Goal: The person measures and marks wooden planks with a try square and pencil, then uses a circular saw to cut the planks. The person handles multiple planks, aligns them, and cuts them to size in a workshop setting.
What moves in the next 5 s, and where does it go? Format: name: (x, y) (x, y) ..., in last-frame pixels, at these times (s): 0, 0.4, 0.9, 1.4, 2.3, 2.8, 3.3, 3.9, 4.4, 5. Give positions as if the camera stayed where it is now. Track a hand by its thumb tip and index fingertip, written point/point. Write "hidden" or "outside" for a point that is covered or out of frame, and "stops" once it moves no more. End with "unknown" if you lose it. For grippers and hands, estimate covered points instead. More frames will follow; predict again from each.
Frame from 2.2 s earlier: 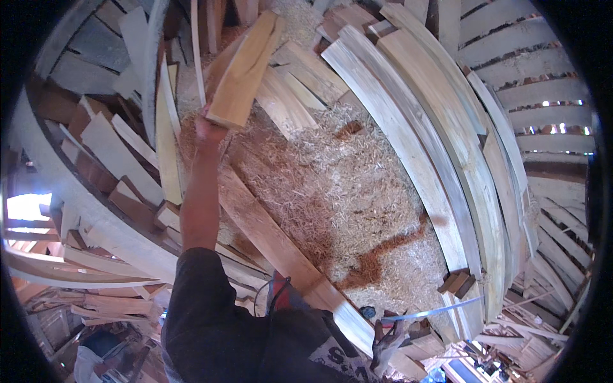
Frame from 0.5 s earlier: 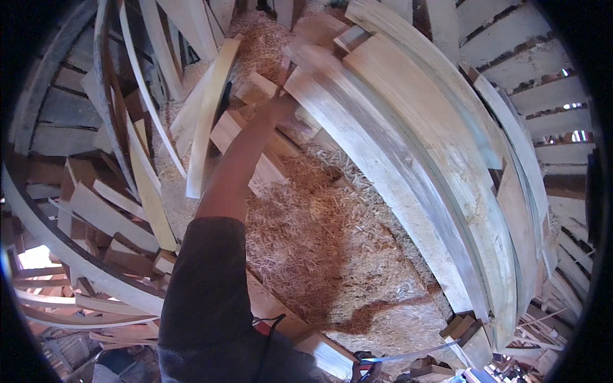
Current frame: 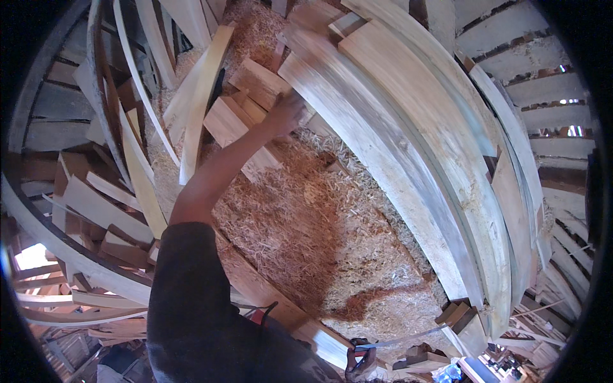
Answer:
wooden plank with a dark bark patch: (203, 100) (203, 100) (203, 100) (210, 96) (190, 213) (184, 280) (221, 320) (241, 322) (223, 318) (229, 319)
steel try square with a red handle: (393, 342) (396, 337) (396, 323) (404, 332) (389, 342) (388, 357) (401, 375) (401, 371) (405, 367) (406, 367)
dark pencil: hidden hidden (371, 333) (369, 353) (364, 371) (362, 378) outside outside outside outside
left hand: (305, 117)/(304, 91) (321, 151)/(309, 114) (328, 151)/(325, 114) (207, 132)/(182, 122) (179, 261)/(188, 243) (190, 301)/(193, 289) (231, 334)/(235, 330) (247, 335)/(256, 327) (222, 334)/(240, 314) (226, 334)/(241, 315)
right hand: (358, 348)/(364, 341) (356, 342)/(363, 339) (353, 334)/(362, 327) (360, 340)/(369, 333) (353, 350)/(361, 344) (352, 372)/(360, 367) outside/(378, 382) outside/(379, 382) stops

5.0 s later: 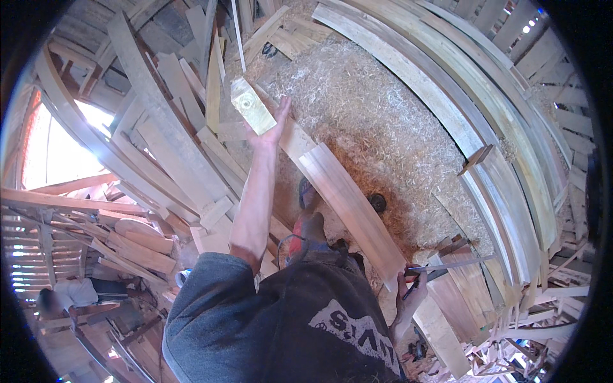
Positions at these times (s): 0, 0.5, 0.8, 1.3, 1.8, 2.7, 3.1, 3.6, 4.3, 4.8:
wooden plank with a dark bark patch: (252, 105) (269, 120) (266, 114) (258, 90) (258, 89) (258, 97) (264, 98) stops
steel try square with a red handle: (443, 266) (439, 260) (444, 240) (430, 165) (404, 128) (412, 145) stops
dark pencil: (412, 286) (411, 279) (411, 253) hidden hidden (348, 137) (375, 222) (361, 267) (316, 312) (311, 305)
left hand: (244, 115)/(263, 96) (264, 127)/(283, 127) (279, 137)/(268, 138) (275, 113)/(246, 104) (263, 87)/(242, 92) (264, 93)/(242, 98) (301, 84)/(295, 67) (310, 78)/(307, 62) (344, 89)/(347, 69) (348, 234)/(388, 221)
right hand: (401, 275)/(411, 268) (402, 267)/(410, 261) (401, 239)/(411, 231) (393, 178)/(398, 169) (400, 63)/(402, 76) (345, 145)/(350, 145) (366, 227)/(373, 229) (352, 276)/(358, 278) (305, 308)/(308, 309) (301, 303)/(303, 303)

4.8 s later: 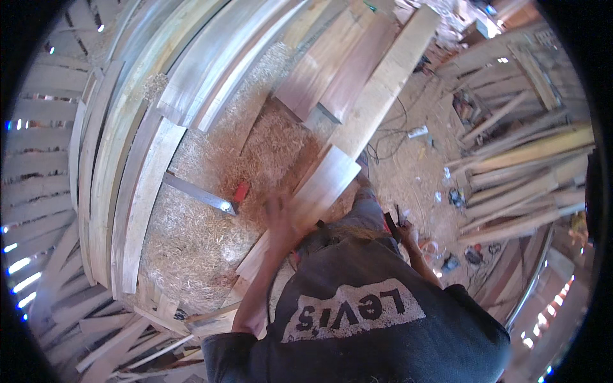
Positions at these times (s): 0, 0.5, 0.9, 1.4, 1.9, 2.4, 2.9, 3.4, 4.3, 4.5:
dark pencil: (397, 214) (444, 163) (433, 170) (434, 155) (445, 159) (457, 164) (449, 168) (449, 161) (442, 128) hidden
short pale planed plank: (302, 209) (302, 209) (298, 205) (248, 101) (214, 30) (202, 43) stops
left hand: (312, 225)/(284, 192) (316, 217)/(294, 182) (315, 221)/(295, 183) (264, 117)/(236, 59) (255, 25)/outside (315, 77)/(288, 70) (352, 104)/(335, 76) (306, 98)/(286, 79) (246, 161)/(219, 151) (244, 168)/(219, 161)
right hand: (397, 226)/(397, 224) (439, 171)/(439, 169) (429, 179)/(429, 176) (430, 162)/(429, 160) (426, 219)/(426, 219) (450, 171)/(451, 168) (446, 180)/(445, 177) (447, 175)/(447, 174) (442, 144)/(441, 141) (438, 151)/(436, 149)

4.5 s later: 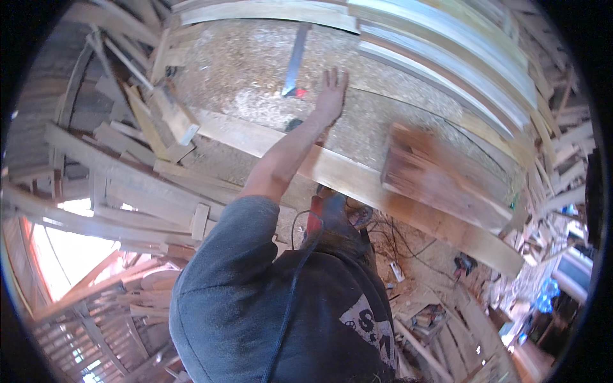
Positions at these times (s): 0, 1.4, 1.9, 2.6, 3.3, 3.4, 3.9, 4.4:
thick orange-tan wooden plank: (187, 34) (187, 34) (187, 34) (187, 34) (204, 27) (209, 30) (216, 35) (221, 30)
left hand: (342, 96)/(345, 71) (214, 106)/(193, 104) (208, 95)/(190, 97) (202, 71)/(195, 71) (208, 71)/(202, 72) (209, 74)/(203, 73) (199, 72)/(190, 76) (191, 83)/(173, 91)
right hand: (384, 295)/(385, 294) (352, 204)/(351, 207) (255, 38)/(256, 35) (347, 96)/(366, 89) (187, 31)/(196, 23) (189, 32)/(203, 24) (193, 35)/(204, 27) (200, 31)/(205, 23)

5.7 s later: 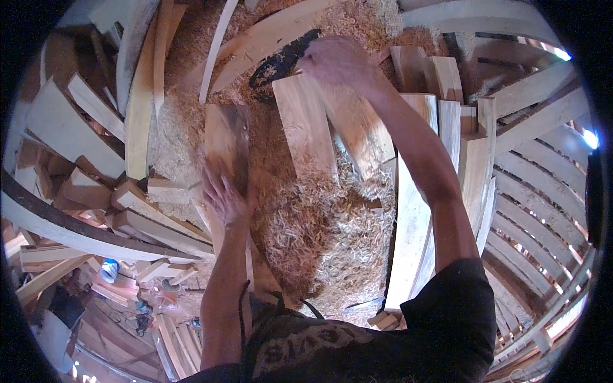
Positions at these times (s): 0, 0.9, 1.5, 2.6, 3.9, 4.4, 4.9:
thick orange-tan wooden plank: (352, 120) (333, 253) (377, 304) (325, 309) (294, 341) (289, 329) (287, 324)
left hand: (249, 179)/(218, 159) (234, 183)/(206, 165) (235, 187)/(223, 155) (326, 295)/(316, 270) (284, 338)/(288, 325) (266, 318)/(270, 307) (215, 231)/(210, 217)
right hand: (301, 62)/(314, 58) (287, 361)/(283, 340) (304, 368)/(341, 377) (307, 341)/(330, 337) (306, 370)/(320, 367) (298, 348)/(309, 346) (314, 319)/(315, 315)

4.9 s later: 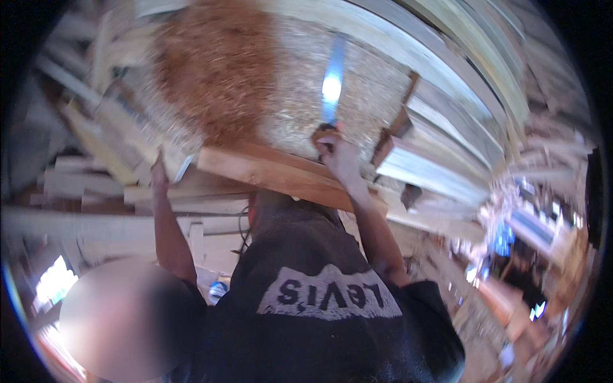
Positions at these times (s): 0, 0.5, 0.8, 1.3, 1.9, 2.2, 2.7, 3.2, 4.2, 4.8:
wooden plank with a dark bark patch: (144, 134) (131, 127) (135, 118) (84, 52) (106, 45) stops
dark pencil: hidden hidden hidden hidden (410, 215) (374, 185) (302, 79) (311, 142) (333, 188) (367, 158)
thick orange-tan wooden plank: (285, 177) (285, 177) (285, 177) (285, 177) (285, 177) (262, 171) (189, 84) (186, 140) (221, 181) (235, 172)
left hand: (160, 147)/(167, 148) (137, 145)/(146, 138) (145, 138)/(153, 130) (89, 79)/(77, 90) (210, 156)/(194, 152) (187, 154)/(184, 152) (111, 74)/(119, 71) (111, 127)/(119, 129) (146, 178)/(158, 155) (171, 155)/(180, 129)
right hand: (328, 148)/(329, 144) (375, 186)/(382, 185) (391, 183)/(391, 182) (423, 226)/(419, 227) (404, 222)/(399, 218) (368, 198)/(361, 196) (294, 91)/(286, 91) (300, 161)/(298, 162) (333, 193)/(325, 196) (367, 176)/(353, 182)

